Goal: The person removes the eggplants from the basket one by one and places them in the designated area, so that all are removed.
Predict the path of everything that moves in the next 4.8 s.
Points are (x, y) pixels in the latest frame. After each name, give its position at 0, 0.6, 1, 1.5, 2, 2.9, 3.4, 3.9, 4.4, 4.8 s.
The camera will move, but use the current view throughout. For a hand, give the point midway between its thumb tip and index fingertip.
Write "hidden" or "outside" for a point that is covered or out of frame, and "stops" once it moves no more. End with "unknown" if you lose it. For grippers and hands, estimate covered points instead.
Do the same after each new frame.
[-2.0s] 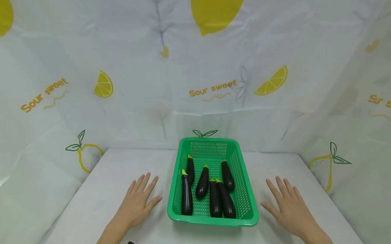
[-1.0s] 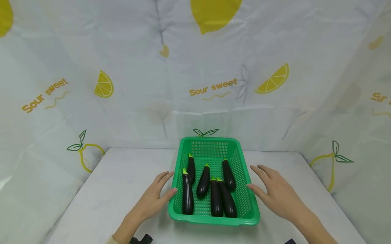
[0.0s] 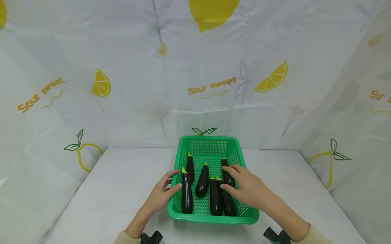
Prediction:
dark purple eggplant: (216, 197) (216, 197) (214, 197) (213, 197) (212, 196) (213, 181) (219, 174) (232, 166) (245, 154) (256, 150)
right hand: (227, 178) (218, 186) (213, 192) (211, 196) (210, 197) (218, 184) (228, 178) (239, 169) (253, 157) (264, 153)

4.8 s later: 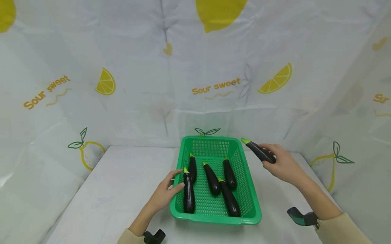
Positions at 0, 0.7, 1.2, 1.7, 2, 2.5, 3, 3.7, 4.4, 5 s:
dark purple eggplant: hidden (263, 156) (261, 166) (262, 171) (262, 169) (263, 168) (268, 171) stops
right hand: (267, 155) (270, 161) (268, 170) (267, 173) (267, 172) (267, 171) (266, 166) (257, 155) (229, 148) (213, 154)

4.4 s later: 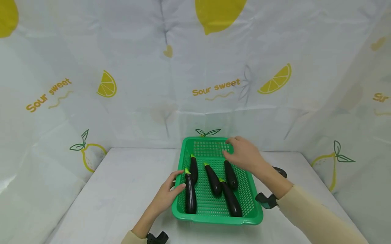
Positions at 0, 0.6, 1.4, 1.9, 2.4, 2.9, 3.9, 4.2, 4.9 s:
dark purple eggplant: (213, 180) (213, 180) (214, 184) (214, 182) (211, 178) (209, 169) (218, 157) (225, 153) (248, 152)
right hand: (230, 148) (214, 154) (209, 166) (212, 176) (209, 173) (210, 170) (223, 158) (230, 155) (253, 154)

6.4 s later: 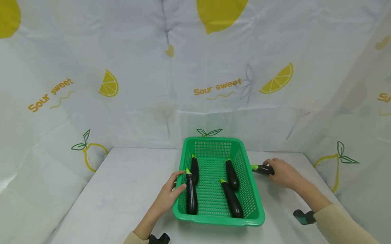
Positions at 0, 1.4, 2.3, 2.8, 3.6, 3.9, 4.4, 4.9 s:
dark purple eggplant: (268, 171) (263, 176) (271, 180) stops
right hand: (273, 173) (267, 175) (264, 161) (255, 156) (233, 149) (229, 150) (225, 153) (227, 160)

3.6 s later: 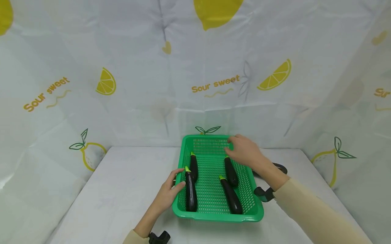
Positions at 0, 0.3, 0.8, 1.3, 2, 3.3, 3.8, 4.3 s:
dark purple eggplant: (231, 172) (231, 172) (231, 172) (231, 175) (228, 175) (216, 170) (214, 164) (216, 161)
right hand: (232, 146) (228, 147) (224, 150) (226, 157) (224, 162) (214, 168) (216, 165) (218, 162)

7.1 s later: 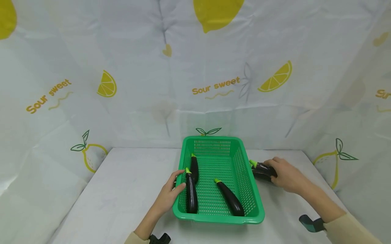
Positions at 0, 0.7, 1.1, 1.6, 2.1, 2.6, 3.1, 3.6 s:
dark purple eggplant: (269, 171) (265, 181) (264, 183) (264, 183) (272, 184) stops
right hand: (273, 173) (267, 182) (264, 183) (268, 182) (268, 173) (259, 174) (253, 177) (252, 176)

